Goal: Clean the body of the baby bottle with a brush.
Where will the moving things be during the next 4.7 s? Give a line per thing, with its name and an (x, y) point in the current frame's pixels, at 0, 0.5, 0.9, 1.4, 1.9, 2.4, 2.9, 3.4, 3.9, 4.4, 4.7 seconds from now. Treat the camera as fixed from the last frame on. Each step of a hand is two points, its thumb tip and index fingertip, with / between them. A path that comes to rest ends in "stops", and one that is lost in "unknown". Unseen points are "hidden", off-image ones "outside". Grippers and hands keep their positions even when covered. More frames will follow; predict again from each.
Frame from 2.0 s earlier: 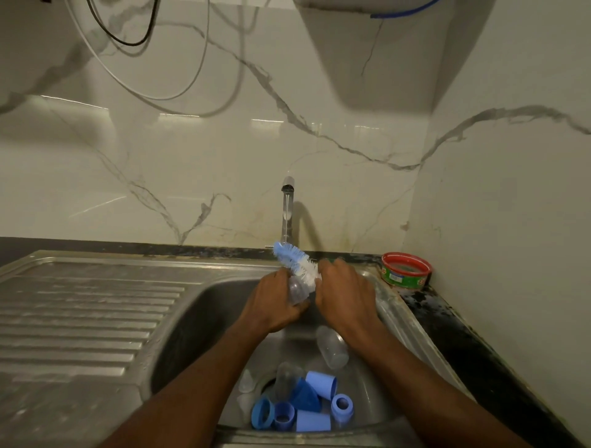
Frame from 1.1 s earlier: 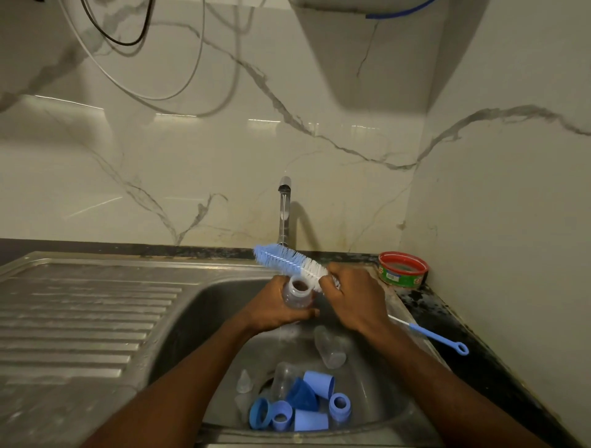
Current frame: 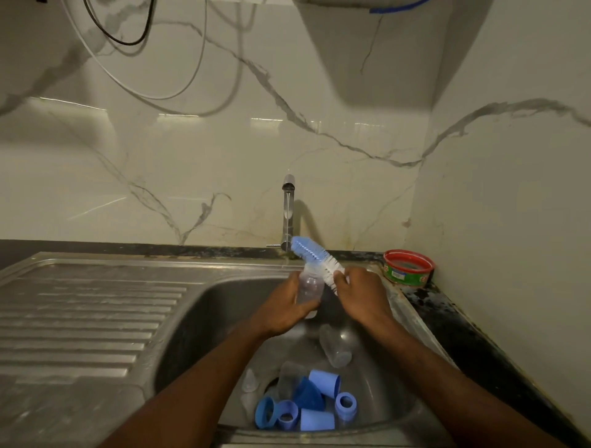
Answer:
small clear baby bottle: (310, 288) (302, 289) (291, 281) (295, 282) (298, 280) (301, 285) (314, 294) (315, 292) (296, 288) (289, 285) (310, 290)
blue and white bottle brush: (319, 260) (310, 266) (311, 273) (315, 272) (314, 270) (318, 264) (322, 256) (320, 259) (295, 265) (303, 271) (310, 258)
left hand: (319, 301)/(314, 276) (317, 308)/(307, 281) (312, 295)/(296, 274) (315, 297)/(297, 275) (311, 295)/(297, 266) (320, 300)/(303, 271) (330, 304)/(330, 276) (328, 300)/(328, 273) (310, 285)/(295, 280) (304, 286)/(288, 285) (326, 302)/(321, 269)
right hand: (337, 268)/(341, 273) (324, 280)/(321, 282) (317, 286)/(313, 288) (321, 283)/(315, 286) (323, 282)/(318, 285) (332, 276)/(325, 281) (335, 273)/(328, 276) (335, 273)/(328, 276) (315, 279)/(314, 264) (321, 282)/(323, 272) (330, 265)/(336, 259)

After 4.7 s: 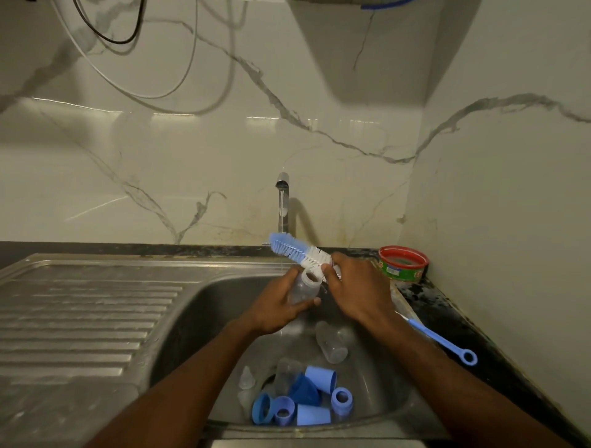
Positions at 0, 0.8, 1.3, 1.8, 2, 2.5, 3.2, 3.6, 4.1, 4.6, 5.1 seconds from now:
small clear baby bottle: (305, 286) (299, 282) (292, 281) (301, 290) (295, 281) (282, 279) (282, 280) (284, 286) (284, 286) (288, 279) (297, 283)
blue and white bottle brush: (305, 255) (292, 258) (290, 256) (291, 258) (306, 255) (313, 259) (327, 264) (327, 265) (335, 285) (312, 282) (316, 286)
left hand: (321, 298)/(315, 265) (313, 283)/(300, 278) (306, 284)/(296, 276) (315, 298)/(307, 267) (310, 290)/(305, 265) (295, 278)/(283, 267) (292, 278)/(274, 265) (289, 299)/(290, 270) (280, 294)/(289, 266) (296, 291)/(293, 260) (300, 296)/(303, 265)
right hand: (324, 261)/(330, 256) (313, 268)/(317, 261) (312, 263)/(317, 260) (310, 262)/(317, 257) (325, 263)/(333, 257) (333, 267)/(341, 258) (345, 268)/(352, 261) (344, 270)/(353, 262) (346, 279)/(363, 274) (327, 281)/(332, 273) (326, 283)/(331, 273)

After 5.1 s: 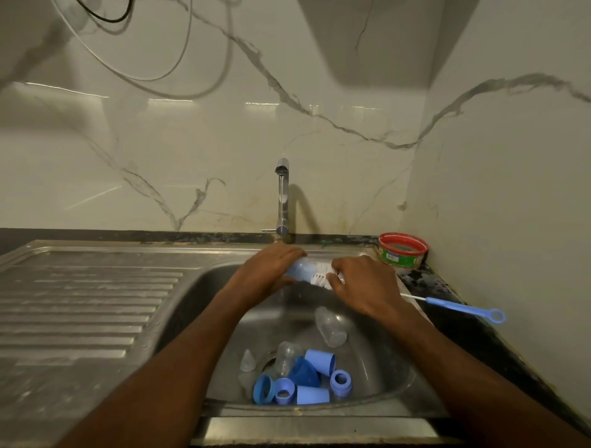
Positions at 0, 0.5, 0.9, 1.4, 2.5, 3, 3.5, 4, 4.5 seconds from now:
small clear baby bottle: (296, 269) (293, 270) (287, 261) (294, 272) (285, 262) (285, 264) (293, 274) (292, 273) (288, 270)
left hand: (300, 282)/(303, 251) (297, 282)/(299, 249) (292, 273)/(294, 243) (297, 283)/(301, 252) (288, 276)/(291, 247) (284, 276)/(288, 244) (297, 285)/(303, 255) (294, 279)/(298, 252) (292, 280)/(295, 251)
right hand: (326, 269)/(330, 258) (330, 268)/(334, 258) (330, 268)/(333, 262) (325, 272)/(330, 267) (320, 270)/(323, 270) (325, 270)/(327, 266) (322, 275)/(322, 268) (335, 278)/(344, 272) (323, 275)/(324, 268)

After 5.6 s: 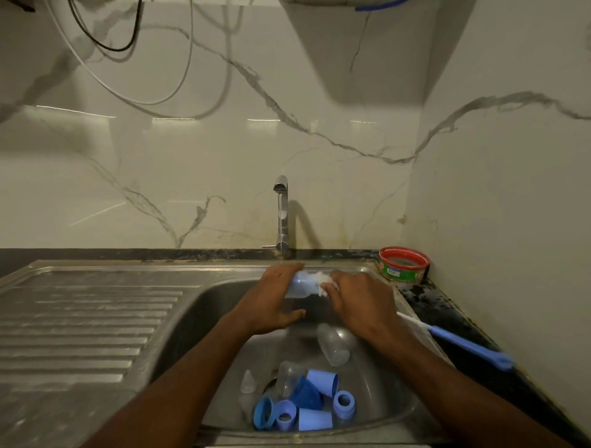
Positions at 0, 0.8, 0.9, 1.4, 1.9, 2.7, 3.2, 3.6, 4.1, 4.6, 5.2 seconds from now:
small clear baby bottle: (299, 285) (279, 281) (292, 294) (283, 286) (283, 281) (302, 292) (294, 296) (289, 296) (296, 291) (303, 292) (296, 293)
blue and white bottle brush: (318, 284) (306, 287) (312, 298) (310, 291) (312, 287) (316, 288) (308, 294) (308, 299) (317, 291) (320, 287) (316, 297)
left hand: (306, 311)/(301, 264) (283, 294)/(283, 263) (296, 306)/(300, 277) (287, 296)/(287, 266) (287, 292)/(284, 263) (308, 312)/(306, 272) (309, 319)/(301, 263) (297, 309)/(294, 275) (301, 304)/(303, 272) (305, 308)/(308, 271) (300, 306)/(307, 277)
right hand: (327, 279)/(337, 287) (314, 288)/(319, 283) (316, 293)/(320, 284) (321, 291)/(325, 286) (322, 288)/(328, 282) (322, 290)/(328, 284) (311, 293)/(318, 282) (310, 295)/(317, 294) (326, 289)/(327, 285) (328, 290)/(335, 285) (317, 293)/(321, 281)

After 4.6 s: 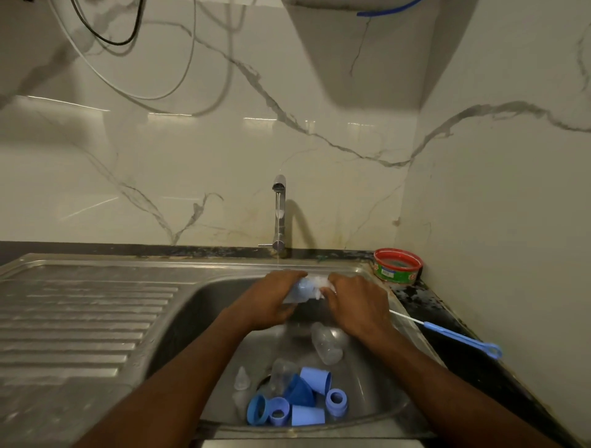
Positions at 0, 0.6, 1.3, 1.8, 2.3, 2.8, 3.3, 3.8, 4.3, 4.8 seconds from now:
small clear baby bottle: (299, 291) (292, 292) (291, 296) (277, 288) (262, 300) (267, 293) (275, 286) (276, 294) (273, 288) (277, 282)
blue and white bottle brush: (316, 286) (312, 296) (309, 292) (316, 298) (331, 303) (319, 315) (308, 320) (307, 323) stops
left hand: (301, 307)/(305, 270) (296, 305)/(303, 276) (303, 316)/(298, 280) (279, 299)/(286, 272) (256, 302)/(265, 284) (276, 299)/(262, 281) (283, 295)/(270, 275) (282, 300)/(269, 280) (281, 294)/(265, 276) (287, 284)/(270, 267)
right hand: (324, 289)/(330, 285) (313, 292)/(317, 280) (313, 291)/(319, 283) (326, 299)/(336, 301) (338, 298)/(349, 290) (329, 307)/(337, 300) (317, 312)/(327, 304) (316, 316)/(325, 308) (316, 319)/(326, 311) (316, 320)/(325, 314)

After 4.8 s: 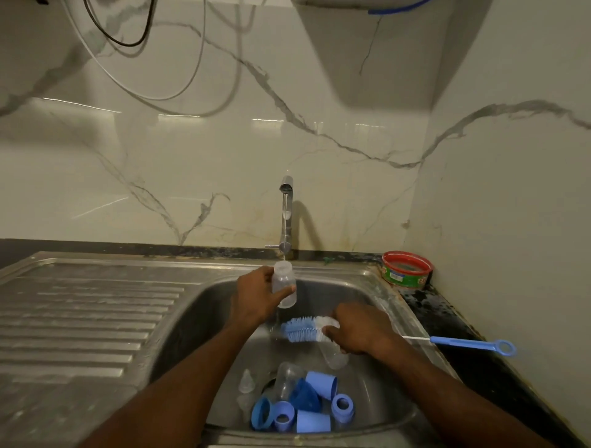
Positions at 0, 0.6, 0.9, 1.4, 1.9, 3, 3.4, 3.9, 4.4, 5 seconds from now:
small clear baby bottle: (284, 284) (285, 285) (283, 296) (283, 291) (283, 282) (288, 306) (277, 289) (283, 279) (285, 289) (284, 287)
blue and white bottle brush: (313, 329) (313, 329) (314, 330) (313, 331) (313, 330) (312, 337) stops
left hand: (293, 286)/(276, 268) (292, 289)/(275, 275) (290, 291)/(273, 276) (290, 291)/(272, 276) (289, 288)/(272, 273) (285, 305)/(297, 285) (284, 295)/(270, 278) (289, 289)/(275, 276) stops
right hand: (323, 324)/(331, 317) (322, 324)/(331, 319) (323, 325)/(332, 320) (323, 325)/(331, 323) (324, 324)/(331, 322) (322, 331)/(331, 329) (323, 332)/(330, 331) (322, 332)/(328, 332) stops

